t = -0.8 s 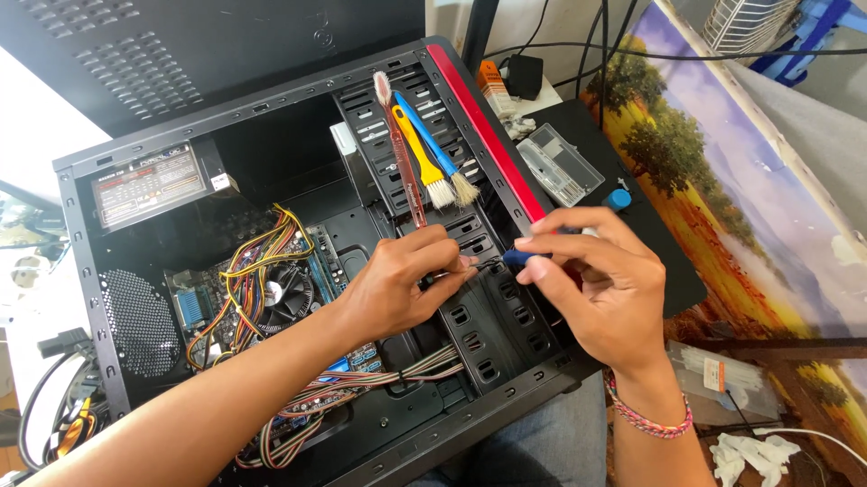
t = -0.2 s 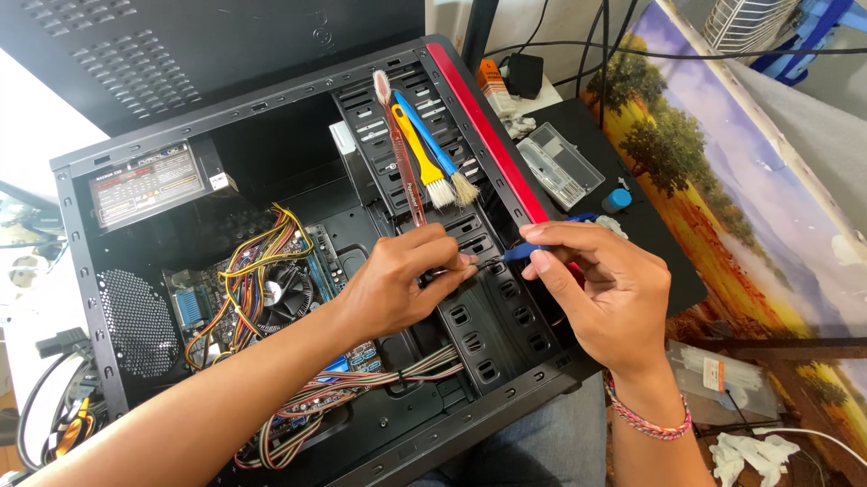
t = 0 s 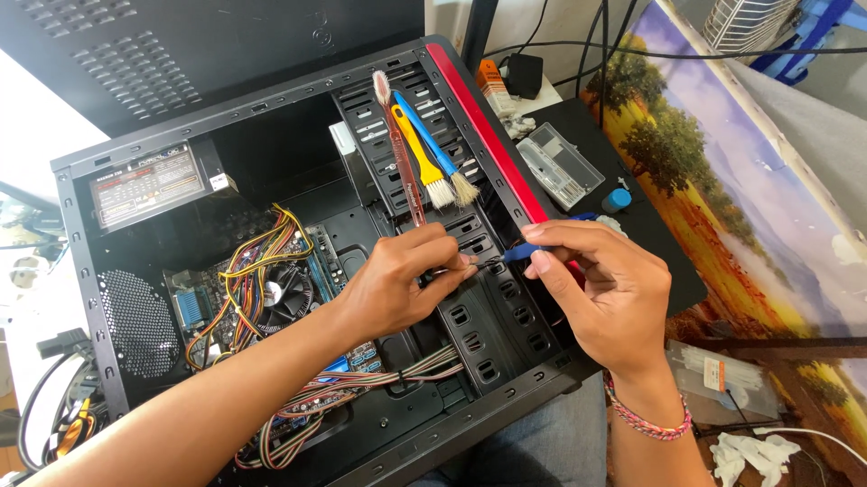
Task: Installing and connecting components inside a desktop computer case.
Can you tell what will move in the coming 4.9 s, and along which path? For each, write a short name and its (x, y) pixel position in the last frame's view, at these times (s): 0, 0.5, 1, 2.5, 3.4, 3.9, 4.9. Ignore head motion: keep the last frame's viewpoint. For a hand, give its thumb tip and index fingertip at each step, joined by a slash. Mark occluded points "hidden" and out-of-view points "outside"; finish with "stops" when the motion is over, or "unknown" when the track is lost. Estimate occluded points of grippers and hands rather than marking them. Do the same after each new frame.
small blue-handled screwdriver: (519, 253) (519, 255) (520, 250) (527, 246) (535, 247) (502, 302) (480, 308)
thin dark metal tweezers: (467, 266) (463, 263) (457, 257) (455, 251) (455, 252) (449, 249) (431, 242)
left hand: (471, 276)/(447, 269) (467, 269)/(445, 264) (463, 261)/(442, 258) (462, 256)/(435, 253) (462, 257)/(431, 251) (455, 255)/(432, 249) (440, 247)/(418, 242)
right hand: (539, 254)/(537, 233) (530, 255)/(538, 234) (535, 250)/(541, 227) (547, 245)/(553, 227) (564, 239)/(569, 221) (506, 271)/(517, 258) (491, 270)/(499, 245)

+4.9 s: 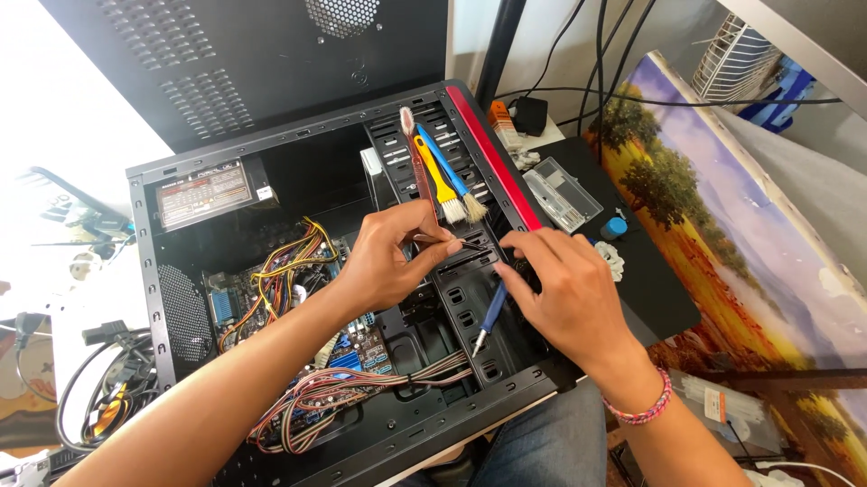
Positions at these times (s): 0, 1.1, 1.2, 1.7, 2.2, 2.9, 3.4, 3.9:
thin dark metal tweezers: (448, 242) (460, 253) (462, 251) (517, 221) (578, 187) (584, 196) (586, 192) (521, 236)
left hand: (456, 247)/(437, 242) (466, 262)/(452, 250) (468, 259)/(454, 245) (515, 223)/(507, 211) (598, 194)/(593, 180) (557, 205)/(561, 200) (588, 191)/(595, 174) (513, 241)/(527, 223)
right hand: (500, 268)/(507, 246) (496, 273)/(501, 257) (500, 271)/(506, 254) (571, 230)/(572, 222) (608, 202)/(607, 199) (588, 211)/(588, 204) (594, 207)/(588, 188) (554, 273)/(543, 235)

